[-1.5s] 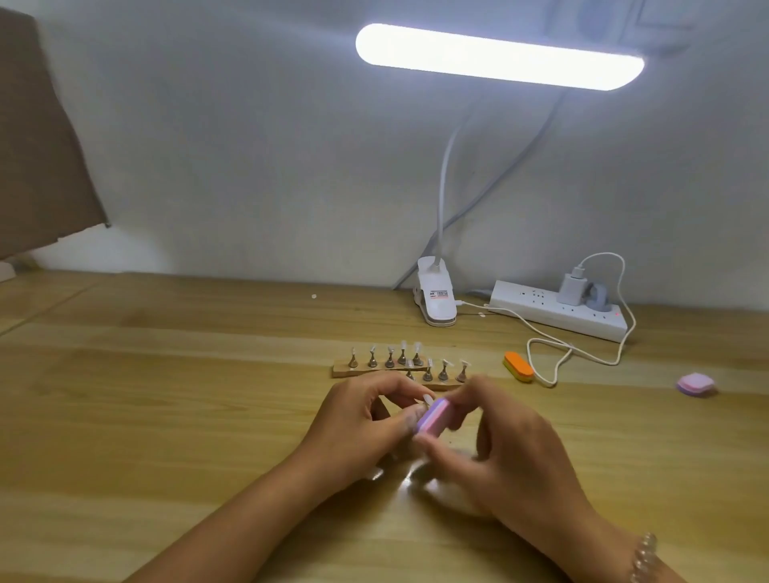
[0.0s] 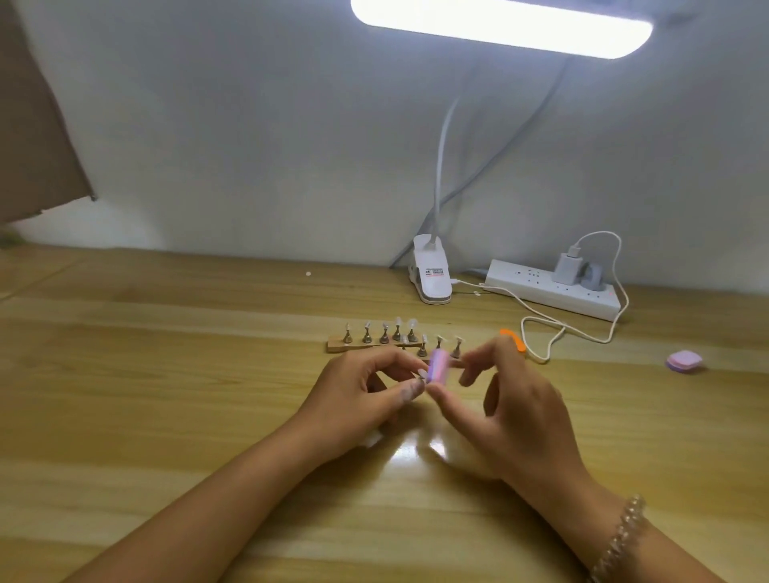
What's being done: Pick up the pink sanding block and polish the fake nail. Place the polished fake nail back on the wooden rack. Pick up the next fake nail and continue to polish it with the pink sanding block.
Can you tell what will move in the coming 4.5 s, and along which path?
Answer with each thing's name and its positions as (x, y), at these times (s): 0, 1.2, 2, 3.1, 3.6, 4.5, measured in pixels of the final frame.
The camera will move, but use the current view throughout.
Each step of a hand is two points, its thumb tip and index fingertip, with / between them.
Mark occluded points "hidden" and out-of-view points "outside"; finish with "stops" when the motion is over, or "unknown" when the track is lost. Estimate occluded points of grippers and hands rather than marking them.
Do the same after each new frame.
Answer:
pink sanding block: (437, 367) (457, 354) (475, 337) (473, 356) (464, 396) (460, 391)
fake nail on metal stand: (422, 376) (384, 345) (388, 347) (391, 353) stops
fake nail on metal stand: (405, 346) (405, 346) (405, 346) (449, 380) (446, 384) (444, 388)
left hand: (415, 383)/(426, 375) (384, 349)/(385, 345) (391, 355)/(396, 342) (448, 392)/(451, 384) (445, 400)/(452, 394) (438, 392)/(454, 392)
right hand: (428, 394)/(463, 375) (459, 353)/(478, 377) (488, 337)/(491, 357) (474, 367)/(459, 345) (462, 419)/(450, 376) (445, 417)/(466, 389)

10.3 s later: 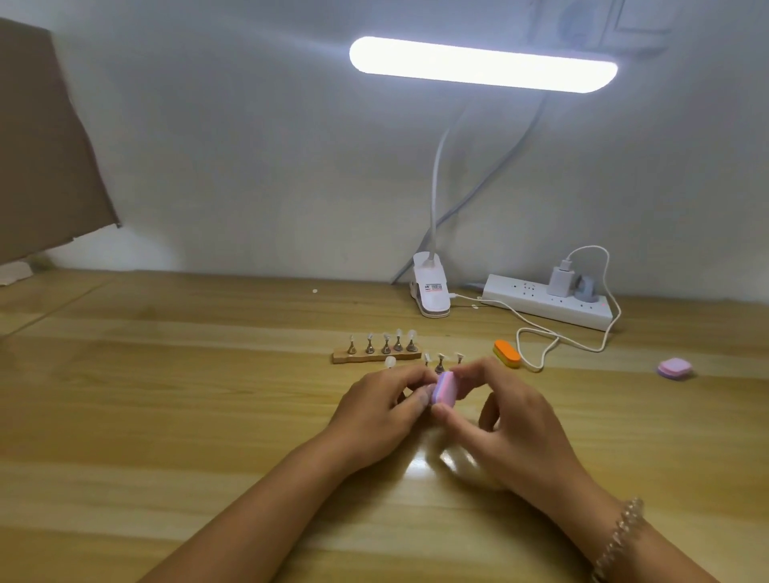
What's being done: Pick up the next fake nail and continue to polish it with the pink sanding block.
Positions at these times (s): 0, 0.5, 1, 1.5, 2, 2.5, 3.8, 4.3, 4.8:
pink sanding block: (443, 389) (443, 388) (453, 381) (453, 380) (467, 374) (457, 381) stops
right hand: (434, 411)/(450, 384) (433, 410)/(455, 388) (438, 404)/(463, 384) (438, 402)/(470, 391) (447, 396)/(477, 383) (442, 404)/(460, 384) (438, 404)/(469, 383) (438, 405)/(467, 386) (436, 404)/(469, 389)

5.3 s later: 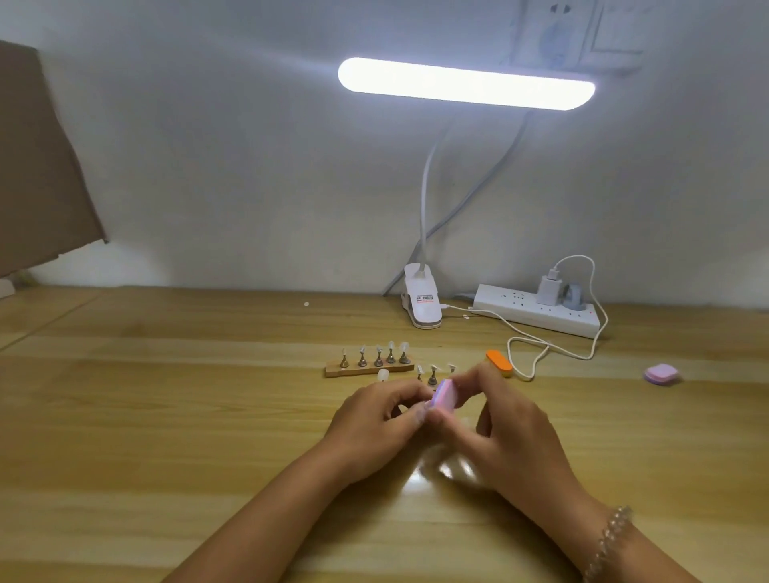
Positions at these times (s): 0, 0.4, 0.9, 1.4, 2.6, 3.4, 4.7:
pink sanding block: (443, 396) (450, 394) (464, 383) (447, 393) (451, 397) (453, 399) (477, 381)
right hand: (429, 416)/(454, 398) (430, 412)/(455, 401) (448, 394)/(470, 384) (432, 410)/(459, 398) (433, 407)/(458, 401) (431, 414)/(462, 404) (463, 383)/(482, 382)

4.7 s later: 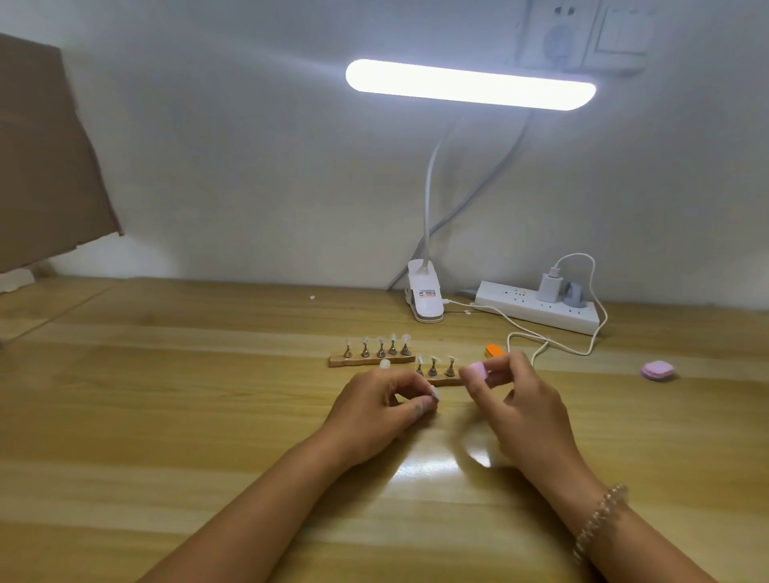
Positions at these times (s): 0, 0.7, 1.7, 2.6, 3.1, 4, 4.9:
pink sanding block: (475, 371) (469, 380) (453, 386) (445, 387) (439, 391) (451, 388) (436, 395)
right hand: (461, 373)/(479, 372) (444, 392)/(478, 379) (434, 405)/(465, 384) (429, 403)/(454, 390) (427, 405)/(452, 391) (434, 399)/(452, 390) (426, 406)/(446, 392)

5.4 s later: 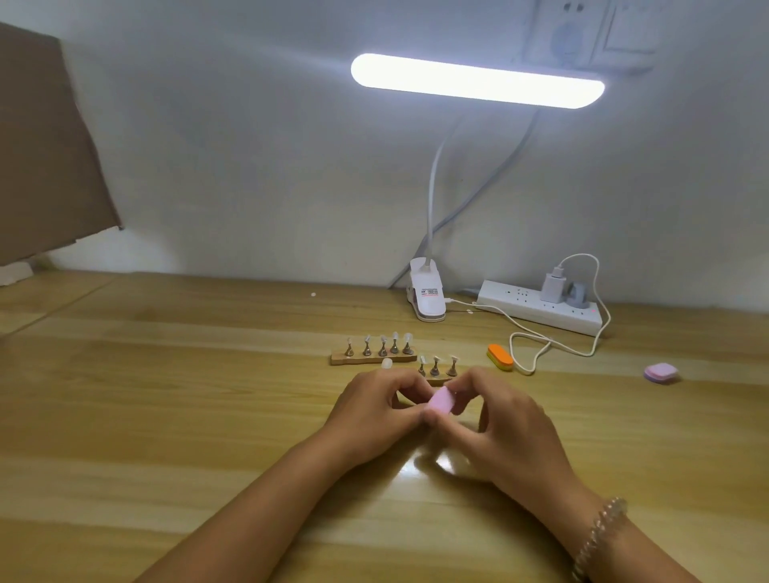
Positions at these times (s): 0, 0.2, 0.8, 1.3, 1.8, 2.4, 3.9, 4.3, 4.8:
pink sanding block: (441, 400) (467, 378) (441, 404) (444, 399) (447, 392) (443, 394) (447, 389) stops
left hand: (433, 411)/(440, 407) (436, 411)/(438, 407) (434, 408)/(439, 406) (434, 408)/(441, 405) (433, 406)/(442, 401) (427, 400)/(438, 397) (435, 404)/(443, 403) (431, 396)/(440, 396) (429, 396)/(440, 398)
right hand: (429, 412)/(453, 401) (453, 384)/(470, 379) (428, 417)/(458, 402) (429, 413)/(461, 401) (433, 405)/(455, 395) stops

